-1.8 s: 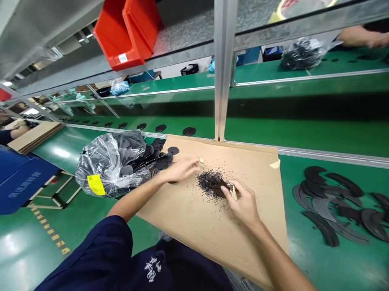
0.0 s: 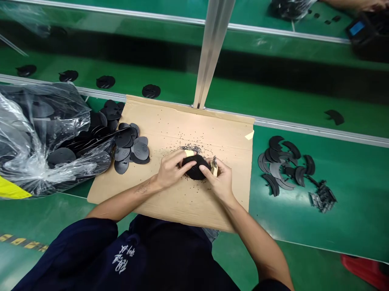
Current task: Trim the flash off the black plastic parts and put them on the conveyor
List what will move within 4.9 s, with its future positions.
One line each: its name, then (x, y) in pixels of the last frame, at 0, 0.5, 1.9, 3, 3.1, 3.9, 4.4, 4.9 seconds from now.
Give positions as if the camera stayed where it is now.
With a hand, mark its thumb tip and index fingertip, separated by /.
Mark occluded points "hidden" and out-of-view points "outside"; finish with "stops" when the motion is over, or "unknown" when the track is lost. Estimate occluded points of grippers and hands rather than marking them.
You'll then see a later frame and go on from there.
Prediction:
yellow-handled cutters: (215, 167) (215, 167) (210, 174) (204, 172) (203, 172) (205, 169) (205, 173) (213, 164)
curved black plastic part: (201, 169) (201, 169) (197, 169) (192, 169) (191, 169) (192, 170) (193, 170) (192, 164)
black oval plastic disc: (191, 165) (191, 166) (187, 167) (185, 169) (184, 169) (184, 169) (186, 169) (184, 161)
left hand: (196, 160)/(196, 153) (196, 162)/(197, 154) (194, 169)/(199, 161) (193, 173)/(196, 166) (193, 173)/(196, 166) (194, 173)/(196, 168) (192, 169)/(194, 163) (181, 159)/(191, 156)
right hand: (198, 164)/(204, 165) (199, 163)/(202, 165) (197, 169)/(196, 167) (201, 168)/(197, 166) (202, 168)/(197, 166) (207, 167)/(202, 171) (198, 169)/(194, 166) (201, 168)/(210, 152)

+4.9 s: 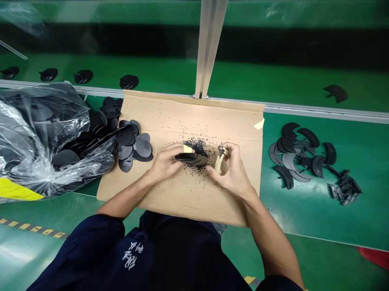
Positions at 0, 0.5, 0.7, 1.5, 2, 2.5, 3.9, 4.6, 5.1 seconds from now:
yellow-handled cutters: (219, 159) (211, 163) (210, 165) (208, 166) (210, 161) (228, 158) (199, 170) (214, 157) (221, 161)
curved black plastic part: (196, 160) (196, 162) (197, 165) (196, 168) (196, 164) (203, 143) (152, 85) stops
black oval plastic disc: (187, 158) (189, 160) (189, 163) (188, 166) (189, 162) (196, 142) (149, 84) stops
curved black plastic part: (336, 92) (336, 92) (336, 92) (336, 92) (336, 92) (336, 92) (336, 92) outside (210, 188)
left hand: (185, 155)/(195, 152) (188, 158)/(197, 154) (187, 159)/(197, 156) (188, 162)/(199, 158) (190, 160)/(196, 156) (197, 134)/(196, 143) (293, 115)/(293, 113) (275, 85)/(270, 90) (177, 143)/(182, 140)
right hand: (207, 164)/(215, 146) (211, 162)/(205, 148) (209, 164)/(203, 153) (209, 166)/(203, 157) (212, 160)/(206, 152) (217, 155)/(222, 146) (200, 173)/(202, 165) (217, 159)/(216, 151) (208, 158)/(209, 153)

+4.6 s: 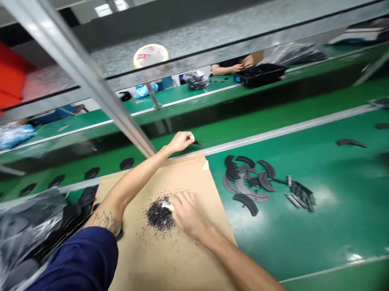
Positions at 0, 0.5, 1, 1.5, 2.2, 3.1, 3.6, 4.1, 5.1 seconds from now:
yellow-handled cutters: (168, 206) (166, 209) (173, 198) (170, 204) (168, 207) (166, 216) (165, 217) (162, 216) (165, 214)
curved black plastic part: (197, 142) (156, 209) (163, 202) (162, 206) (159, 208) (151, 217) (149, 219) (147, 218) (144, 220)
black oval plastic disc: hidden hidden (104, 199) (148, 209) (149, 210) (142, 221) (142, 221) (139, 222) (138, 224)
left hand: (193, 140)/(193, 143) (131, 206)/(137, 201) (93, 201)/(103, 198) (150, 206)/(149, 196) (151, 206)/(157, 201) (147, 221)/(149, 207) (146, 222)/(148, 211) (148, 222)/(150, 209) (149, 223)/(150, 213)
right hand: (173, 207)/(169, 200) (154, 210)/(158, 204) (156, 203)/(163, 197) (153, 210)/(160, 200) (150, 213)/(159, 204) (154, 218)/(153, 216) (154, 218)/(153, 218) (151, 219)/(151, 216) (163, 211)/(156, 209)

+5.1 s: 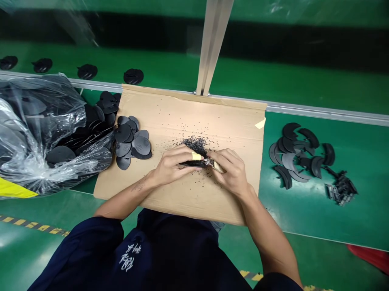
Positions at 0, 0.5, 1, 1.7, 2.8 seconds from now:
black oval plastic disc: (189, 163) (190, 164) (191, 160) (195, 162) (197, 159)
left hand: (202, 167)/(205, 159) (205, 169)/(206, 161) (200, 163)/(199, 155) (194, 160)/(207, 155) (190, 155)/(204, 152)
right hand: (211, 160)/(204, 155) (214, 157)/(206, 154) (206, 161)/(204, 155) (216, 156)/(206, 152) (217, 154)/(210, 149)

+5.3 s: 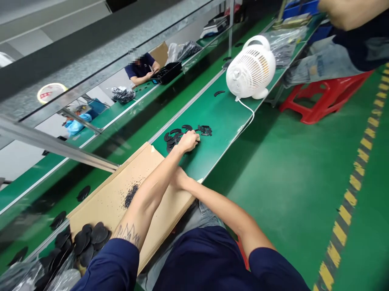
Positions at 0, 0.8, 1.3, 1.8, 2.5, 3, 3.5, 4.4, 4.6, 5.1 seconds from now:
yellow-handled cutters: hidden (214, 180) (229, 189) (230, 184) (159, 176) (114, 220) (104, 204) (125, 184) stops
black crescent plastic pieces: hidden (179, 155) (178, 159) (177, 156) (131, 155) (100, 198) (108, 203) (137, 192) (135, 194) (137, 198)
left hand: (194, 141)/(197, 140) (181, 159)/(177, 160) (189, 163)/(177, 161) (183, 160)/(180, 155) (132, 151)/(135, 163) (86, 195)/(89, 206) (88, 201)/(94, 208) (122, 199)/(121, 199) (124, 201)/(121, 204) (115, 198)/(120, 204)
right hand: (159, 173)/(161, 174) (215, 167)/(209, 173) (230, 177)/(224, 183) (230, 174)/(225, 179) (152, 164)/(150, 177) (106, 205)/(103, 219) (95, 210)/(106, 188) (117, 190)/(125, 191) (116, 194)/(124, 192) (118, 196)/(120, 189)

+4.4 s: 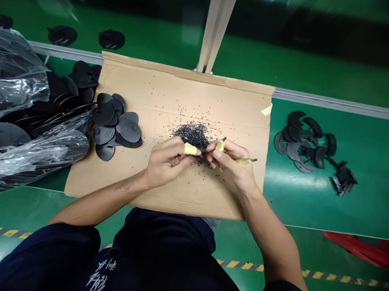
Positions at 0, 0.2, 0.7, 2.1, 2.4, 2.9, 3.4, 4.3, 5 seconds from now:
yellow-handled cutters: (227, 152) (223, 154) (226, 156) (214, 161) (215, 162) (212, 181) (255, 215) (231, 209) (230, 210)
black crescent plastic pieces: (203, 152) (198, 149) (200, 161) (193, 156) (192, 154) (195, 159) (191, 160) (191, 160) (196, 163)
left hand: (197, 157)/(195, 155) (194, 161)/(192, 165) (202, 160)/(189, 160) (196, 134)/(206, 140) (197, 148)/(198, 138) (195, 158)/(191, 151) (205, 193)/(213, 193) (203, 194)/(216, 186) (194, 155)/(191, 160)
right hand: (211, 148)/(208, 151) (206, 152)/(206, 152) (204, 158)/(212, 149) (195, 158)/(196, 151) (197, 158)/(200, 154) (194, 173)/(194, 169) (266, 219)/(259, 207) (243, 198)/(235, 204) (236, 202)/(231, 210)

